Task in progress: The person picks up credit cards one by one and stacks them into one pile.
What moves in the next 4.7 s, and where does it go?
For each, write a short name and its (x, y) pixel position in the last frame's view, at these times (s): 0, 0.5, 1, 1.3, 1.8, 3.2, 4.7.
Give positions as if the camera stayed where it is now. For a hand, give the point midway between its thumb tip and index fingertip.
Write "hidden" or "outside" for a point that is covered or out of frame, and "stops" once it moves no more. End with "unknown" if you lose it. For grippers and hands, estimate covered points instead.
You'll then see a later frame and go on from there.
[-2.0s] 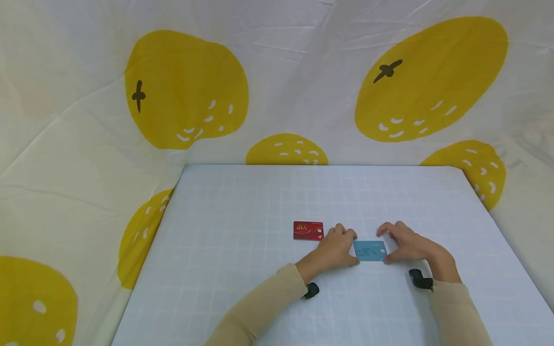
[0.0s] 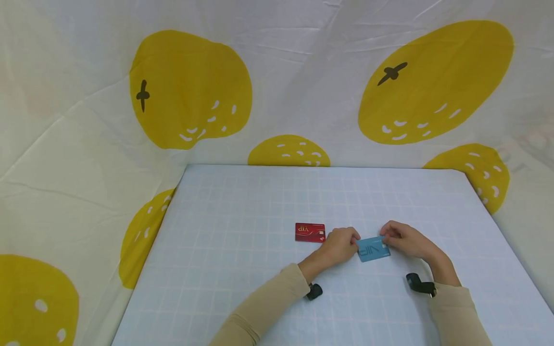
light blue VIP card: (373, 249) (370, 242) (359, 232) (352, 229) (333, 225) (309, 230) (309, 232)
left hand: (360, 245) (357, 239) (348, 229) (341, 223) (320, 218) (296, 221) (297, 224)
right hand: (384, 239) (382, 233) (373, 225) (366, 221) (350, 218) (327, 225) (325, 227)

